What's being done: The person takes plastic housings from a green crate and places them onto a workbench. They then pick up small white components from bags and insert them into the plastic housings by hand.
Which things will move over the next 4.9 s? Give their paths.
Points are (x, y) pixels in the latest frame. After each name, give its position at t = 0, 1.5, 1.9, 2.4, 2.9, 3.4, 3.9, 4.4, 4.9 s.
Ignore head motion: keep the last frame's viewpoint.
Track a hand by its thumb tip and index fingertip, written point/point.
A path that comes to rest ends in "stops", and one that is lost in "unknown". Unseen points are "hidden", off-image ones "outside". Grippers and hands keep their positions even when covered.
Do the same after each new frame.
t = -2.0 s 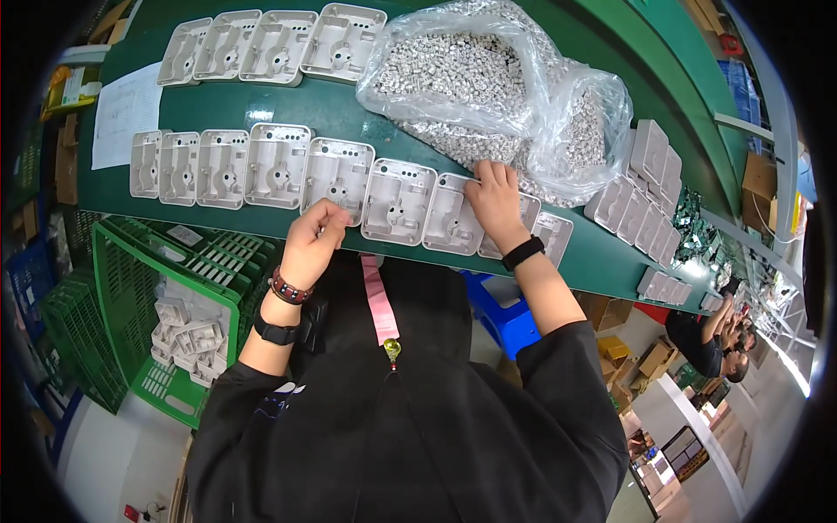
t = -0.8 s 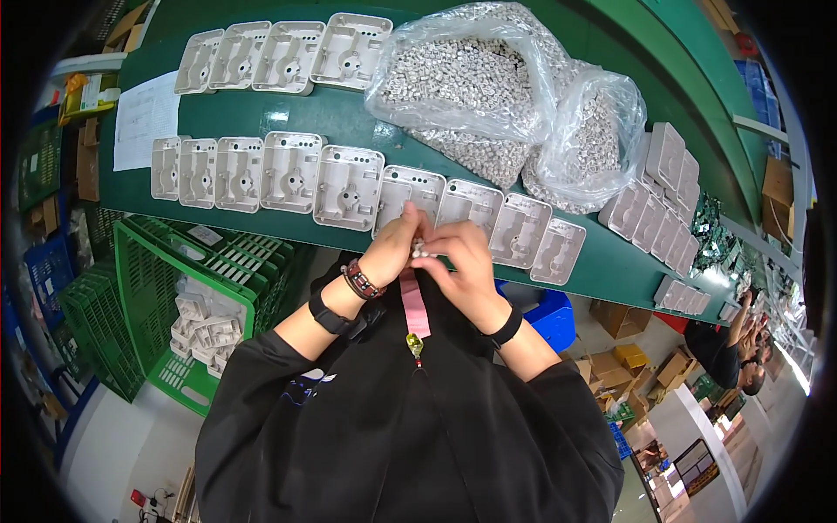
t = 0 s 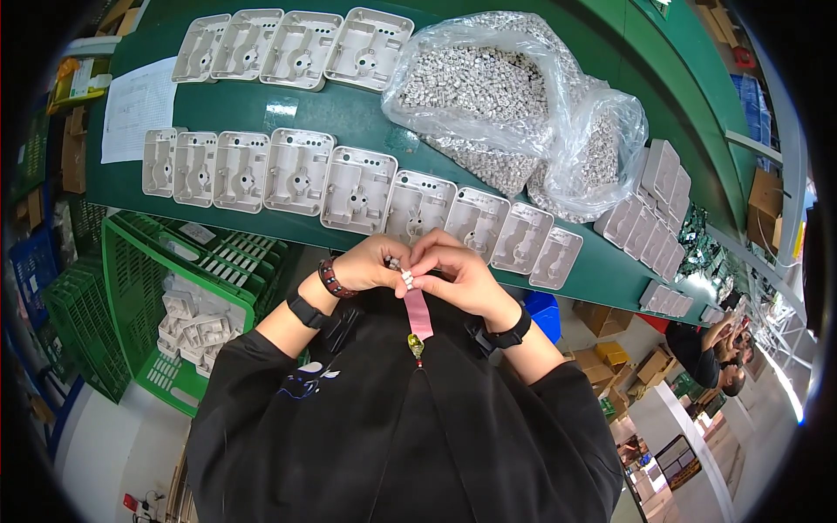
handful of small white components: (400, 272) (371, 225) (383, 232) (402, 243) (276, 196) (295, 216) (250, 197) (217, 184) (240, 206)
left hand: (410, 291)/(403, 281) (374, 217)/(374, 217) (385, 225)/(386, 231) (402, 245)/(399, 245) (286, 197)/(284, 185) (303, 222)/(297, 198) (287, 218)/(279, 187) (222, 185)/(217, 170) (253, 211)/(241, 188)
right hand: (414, 285)/(416, 277) (383, 244)/(386, 221) (417, 234)/(424, 220) (416, 246)/(423, 242) (386, 170)/(385, 164) (313, 219)/(300, 201) (299, 204)/(296, 197) (331, 148)/(330, 144) (249, 207)/(245, 197)

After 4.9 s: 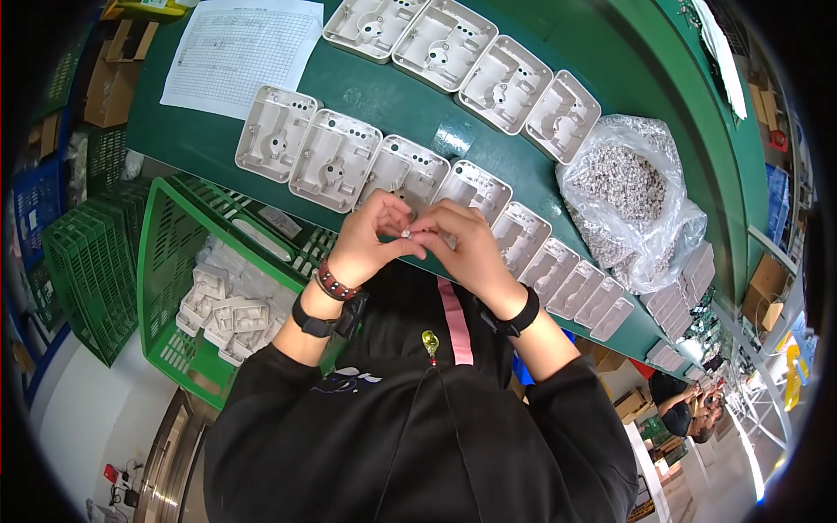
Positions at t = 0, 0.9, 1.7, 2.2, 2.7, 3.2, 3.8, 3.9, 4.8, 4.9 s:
handful of small white components: hidden hidden hidden hidden (504, 240) (372, 203) (381, 170) (381, 172) (332, 189) (326, 186)
left hand: (418, 241)/(406, 210) (329, 175)/(327, 166) (416, 176)/(419, 163) (487, 206)/(493, 189) (496, 181)/(537, 196) (359, 149)/(387, 150) (392, 182)/(394, 189) (389, 188)/(388, 194) (334, 196)/(324, 192) (326, 189)/(318, 183)
right hand: (421, 239)/(419, 227) (428, 164)/(431, 158) (611, 170)/(616, 162) (636, 167)/(638, 171) (495, 232)/(509, 206) (354, 216)/(360, 173) (387, 151)/(365, 146) (385, 159)/(372, 150) (346, 193)/(341, 185) (349, 174)/(346, 166)

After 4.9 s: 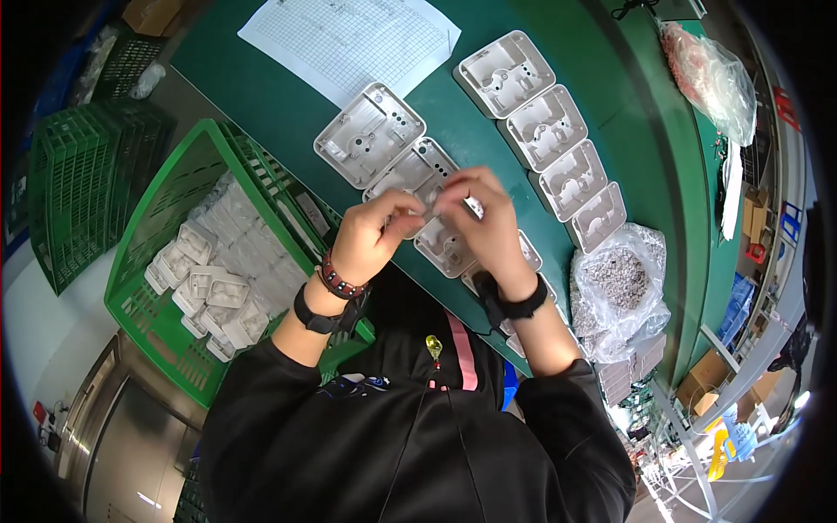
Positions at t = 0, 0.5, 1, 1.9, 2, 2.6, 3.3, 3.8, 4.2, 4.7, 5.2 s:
handful of small white components: (421, 216) (360, 194) (379, 234) (293, 177) (300, 177) (337, 178) (382, 170) (294, 165) (383, 205) (577, 309) (599, 296)
left hand: (420, 219)/(413, 210) (378, 189)/(372, 177) (402, 260)/(378, 232) (282, 161)/(288, 160) (288, 166)/(293, 162) (353, 163)/(355, 155) (387, 172)/(381, 173) (302, 158)/(293, 142) (387, 202)/(382, 197) (569, 300)/(553, 301) (593, 302)/(587, 293)
right hand: (440, 212)/(443, 204) (454, 177)/(451, 172) (402, 251)/(402, 231) (411, 118)/(413, 113) (410, 122)/(413, 116) (405, 117)/(409, 112) (406, 171)/(404, 160) (410, 117)/(411, 112) (413, 205)/(406, 182) (571, 317)/(584, 308) (602, 307)/(611, 307)

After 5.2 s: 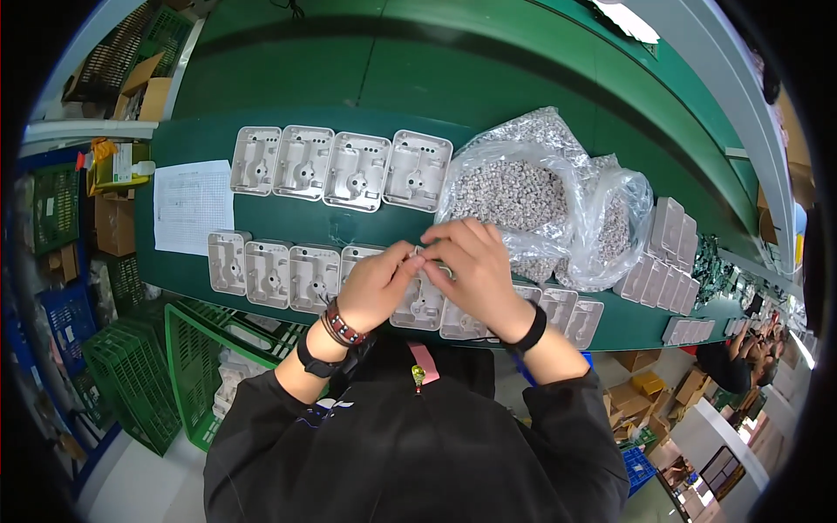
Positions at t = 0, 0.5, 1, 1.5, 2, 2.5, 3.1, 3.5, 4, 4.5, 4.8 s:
handful of small white components: (418, 252) (408, 240) (398, 229) (389, 218) (361, 204) hidden hidden hidden hidden (304, 193) (312, 193)
small white terminal block: hidden hidden hidden hidden hidden (337, 61) (334, 109) (333, 152) (340, 183) hidden hidden
left hand: (418, 262)/(415, 256) (397, 217)/(397, 204) (391, 223)/(391, 213) (382, 216)/(392, 217) (357, 194)/(367, 209) (325, 179)/(324, 178) (315, 181)/(314, 180) (356, 169)/(357, 168) (357, 204)/(348, 205) (318, 188)/(312, 175) (302, 184)/(303, 176)
right hand: (432, 259)/(433, 254) (433, 155)/(436, 154) (436, 166)/(436, 162) (385, 232)/(384, 208) (371, 207)/(370, 198) (370, 137)/(364, 125) (391, 60)/(388, 53) (358, 165)/(344, 150) (364, 200)/(361, 192) (379, 156)/(382, 155) (379, 157)/(379, 156)

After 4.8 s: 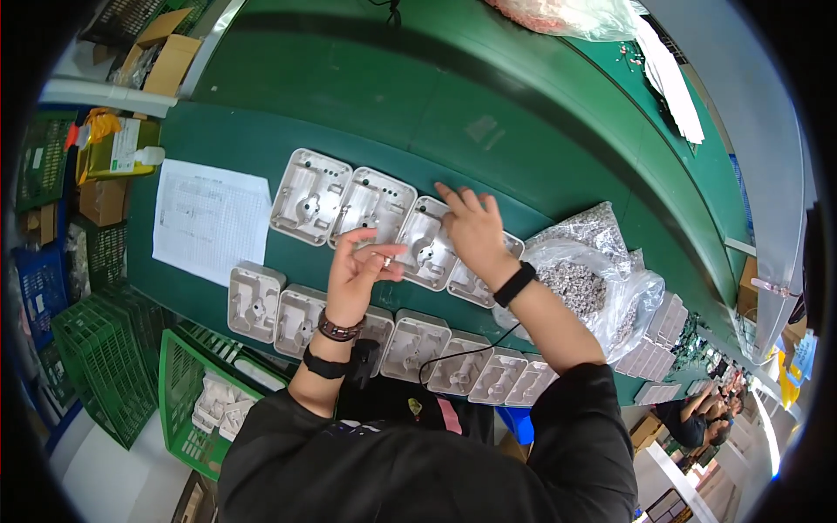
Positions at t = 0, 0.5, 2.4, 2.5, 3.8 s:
left hand: (376, 249)/(375, 236) (373, 263)/(376, 262) (349, 254)/(344, 236) (350, 257)/(345, 239) (430, 352)/(432, 342)
right hand: (452, 225)/(452, 223) (391, 287)/(393, 277) (492, 265)/(486, 256) (519, 284)/(514, 276) (598, 278)/(595, 276)

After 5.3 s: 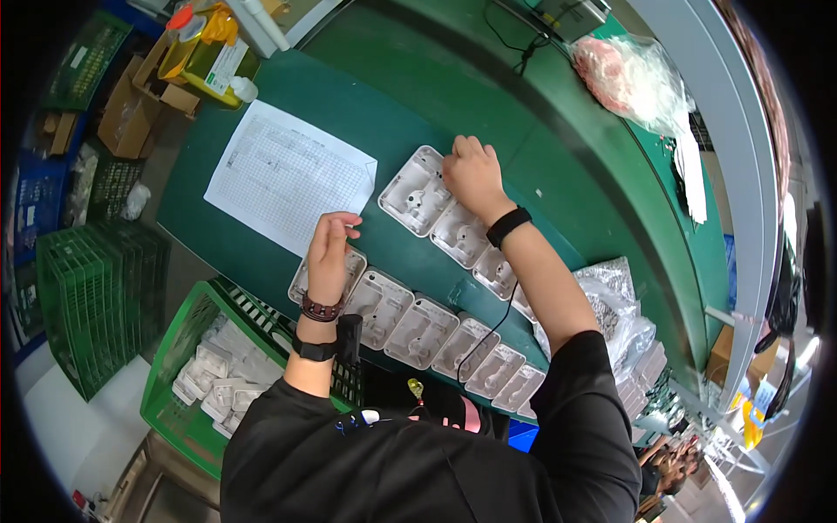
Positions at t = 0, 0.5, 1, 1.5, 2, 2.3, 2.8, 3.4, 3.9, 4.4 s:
left hand: (335, 217)/(355, 219) (333, 223)/(353, 228) (363, 226)/(379, 231) (470, 356)/(470, 356) (552, 423)/(551, 420) (568, 439)/(568, 435) (606, 400)/(612, 402) (602, 415)/(600, 421) (601, 421)/(598, 429) (600, 427)/(596, 431)
right hand: (451, 170)/(450, 169) (447, 170)/(449, 170) (459, 185)/(453, 178) (617, 478)/(626, 465) (604, 341)/(608, 335) (611, 336)/(613, 336) (597, 419)/(604, 417) (608, 443)/(617, 439) (604, 439)/(609, 436) (615, 434)/(619, 431)

